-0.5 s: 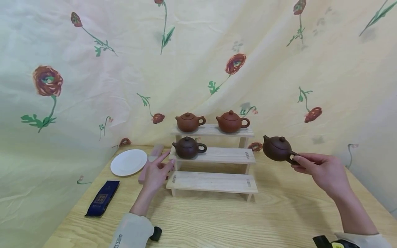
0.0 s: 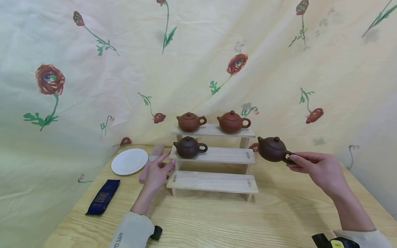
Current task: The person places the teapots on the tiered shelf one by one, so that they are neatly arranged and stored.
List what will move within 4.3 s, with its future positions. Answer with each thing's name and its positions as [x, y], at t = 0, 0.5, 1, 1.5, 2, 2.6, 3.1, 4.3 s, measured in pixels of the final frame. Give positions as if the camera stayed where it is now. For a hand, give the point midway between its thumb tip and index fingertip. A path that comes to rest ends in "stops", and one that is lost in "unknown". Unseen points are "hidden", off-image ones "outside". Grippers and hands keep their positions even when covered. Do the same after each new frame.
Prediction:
dark brown clay teapot: [272, 149] [257, 148] [241, 148] [234, 148] stops
right hand: [296, 157] [283, 152] [266, 148] [258, 149] stops

